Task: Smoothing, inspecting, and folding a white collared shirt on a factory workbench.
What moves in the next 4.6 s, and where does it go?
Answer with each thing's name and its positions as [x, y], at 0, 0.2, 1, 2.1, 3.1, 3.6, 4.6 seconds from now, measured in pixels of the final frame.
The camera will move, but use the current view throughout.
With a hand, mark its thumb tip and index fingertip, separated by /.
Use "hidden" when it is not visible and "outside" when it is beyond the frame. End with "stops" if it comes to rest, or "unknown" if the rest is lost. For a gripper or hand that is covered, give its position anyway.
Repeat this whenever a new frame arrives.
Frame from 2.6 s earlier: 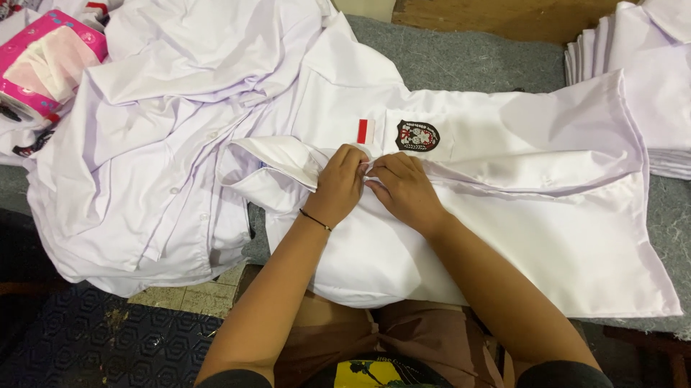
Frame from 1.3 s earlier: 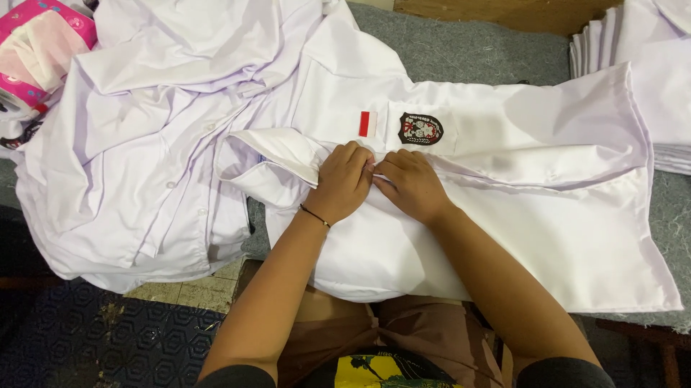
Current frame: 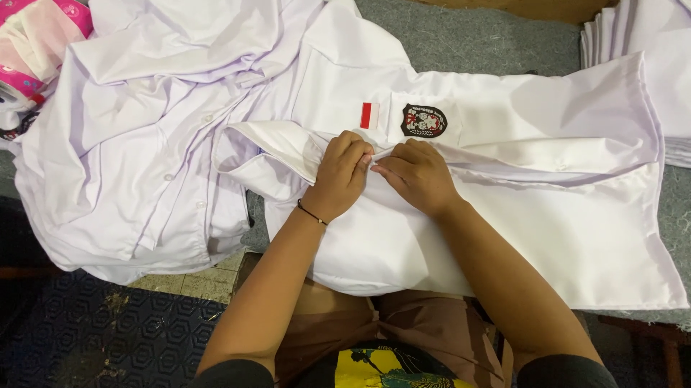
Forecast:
left hand: [367, 154]/[370, 160] [368, 163]/[374, 160] [373, 166]/[372, 163] [374, 163]/[370, 161] [365, 170]/[366, 165] [370, 175]/[370, 171] [434, 152]/[433, 153]
right hand: [377, 167]/[382, 165] [380, 163]/[384, 163] [381, 163]/[379, 154] [380, 162]/[382, 165] [427, 178]/[424, 177] [429, 180]/[429, 175] [445, 170]/[448, 164]

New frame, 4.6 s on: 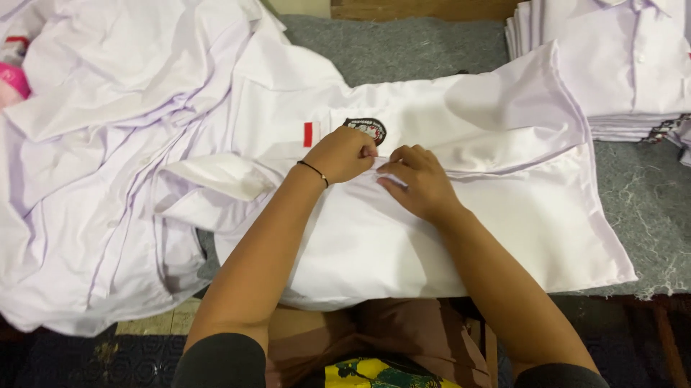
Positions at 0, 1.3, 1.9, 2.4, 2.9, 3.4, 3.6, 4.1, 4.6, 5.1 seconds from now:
white collared shirt with crest and flag patch: [382, 171] [376, 163] [376, 163] [375, 165] [379, 167] [381, 169] [382, 171] [381, 177] [369, 190] [364, 191]
left hand: [370, 162]/[370, 163] [371, 158]/[377, 163] [374, 162]/[377, 160] [373, 171]/[374, 164] [370, 166]/[373, 167] [374, 168]/[375, 176] [375, 171]/[373, 176] [318, 192]/[330, 179] [267, 208]/[286, 196] [255, 214]/[277, 199]
right hand: [381, 178]/[382, 172] [381, 165]/[379, 161] [382, 165]/[382, 165] [381, 164]/[384, 150] [382, 165]/[388, 168] [384, 165]/[389, 175] [384, 169]/[388, 174] [407, 185]/[403, 176] [508, 186]/[503, 178] [549, 162]/[571, 171]

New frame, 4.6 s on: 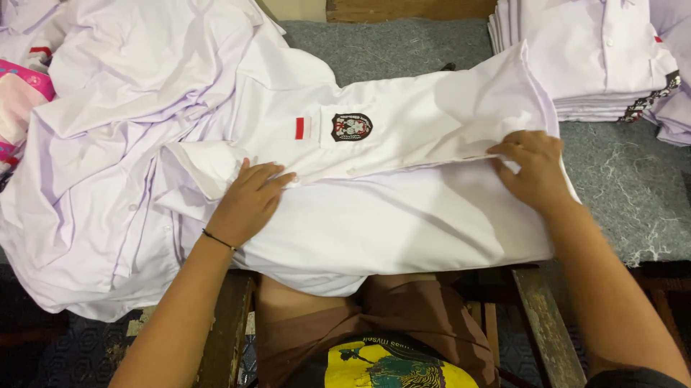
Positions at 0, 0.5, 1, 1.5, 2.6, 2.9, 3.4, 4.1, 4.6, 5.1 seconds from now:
left hand: [276, 189]/[292, 178] [265, 195]/[284, 181] [268, 196]/[284, 183] [331, 183]/[339, 165] [402, 168]/[401, 170] [398, 168]/[400, 173] [399, 171]/[402, 173] stops
right hand: [496, 163]/[491, 156] [533, 139]/[555, 149] [556, 160]/[575, 182] [478, 174]/[478, 168] [408, 178]/[411, 177] [408, 178]/[413, 179] [405, 178]/[413, 179] [407, 178]/[415, 181] [407, 176]/[412, 172] [408, 177]/[411, 173]

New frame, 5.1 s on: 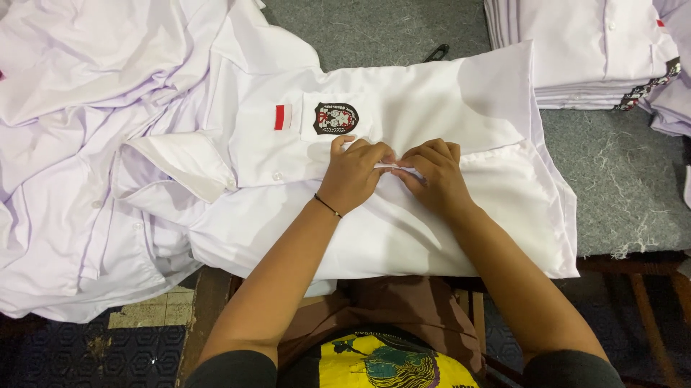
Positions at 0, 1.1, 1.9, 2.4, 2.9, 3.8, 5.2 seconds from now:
left hand: [386, 168]/[389, 161] [388, 168]/[391, 170] [396, 164]/[398, 160] [399, 166]/[400, 157] [456, 157]/[457, 153] [457, 153]/[454, 157] [462, 159]/[467, 158]
right hand: [397, 169]/[401, 165] [404, 166]/[405, 173] [420, 167]/[415, 170] [456, 170]/[458, 155] [464, 178]/[467, 170] [467, 168]/[471, 164] [469, 163]/[473, 160]

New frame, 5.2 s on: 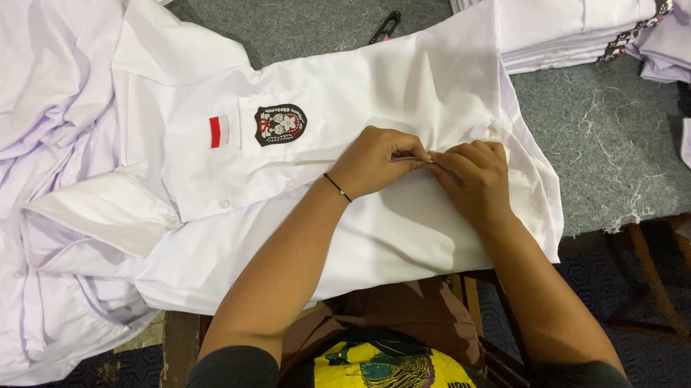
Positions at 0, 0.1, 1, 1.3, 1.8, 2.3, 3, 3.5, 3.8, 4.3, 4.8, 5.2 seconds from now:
white collared shirt with crest and flag patch: [307, 178] [307, 178] [307, 178] [308, 178] [308, 179] [308, 178] [309, 179] [308, 180] [308, 181] [307, 184] [302, 197] [305, 189]
left hand: [422, 162]/[426, 160] [422, 161]/[427, 159] [418, 162]/[417, 166] [417, 162]/[413, 170] [411, 163]/[421, 158] [412, 163]/[424, 159] [408, 160]/[426, 153] [390, 182]/[405, 178] [333, 203]/[335, 171] [302, 216]/[303, 181] stops
right hand: [433, 161]/[436, 157] [433, 161]/[438, 160] [435, 157]/[445, 168] [436, 158]/[444, 170] [428, 160]/[438, 160] [432, 159]/[441, 170] [437, 160]/[439, 170] [485, 116]/[503, 126] [515, 109]/[519, 118] [514, 116]/[522, 103] [528, 65]/[516, 53] [505, 125]/[516, 112]

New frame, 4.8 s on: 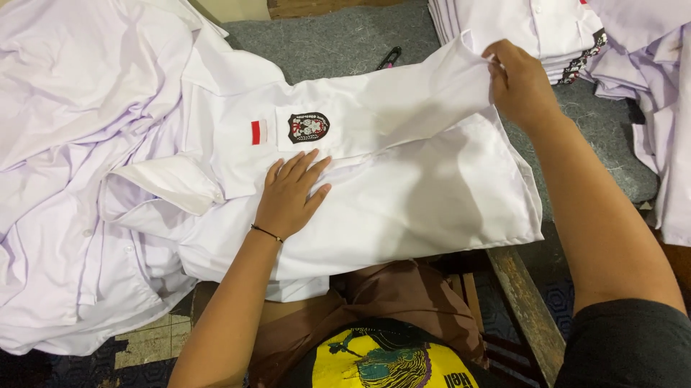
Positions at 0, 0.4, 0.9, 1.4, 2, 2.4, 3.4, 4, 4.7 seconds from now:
left hand: [326, 186]/[329, 160] [327, 185]/[326, 161] [317, 187]/[306, 159] [281, 195]/[266, 165] [244, 199]/[256, 191] [226, 218]/[224, 225] [192, 207]/[182, 223] [182, 211]/[173, 224] [189, 243]/[136, 247]
right hand: [497, 68]/[488, 60] [487, 119]/[495, 111] [486, 119]/[500, 132] [486, 121]/[502, 134] [482, 131]/[504, 132] [486, 132]/[500, 139] [487, 131]/[499, 145] [453, 156]/[459, 158] [445, 242]/[440, 193]

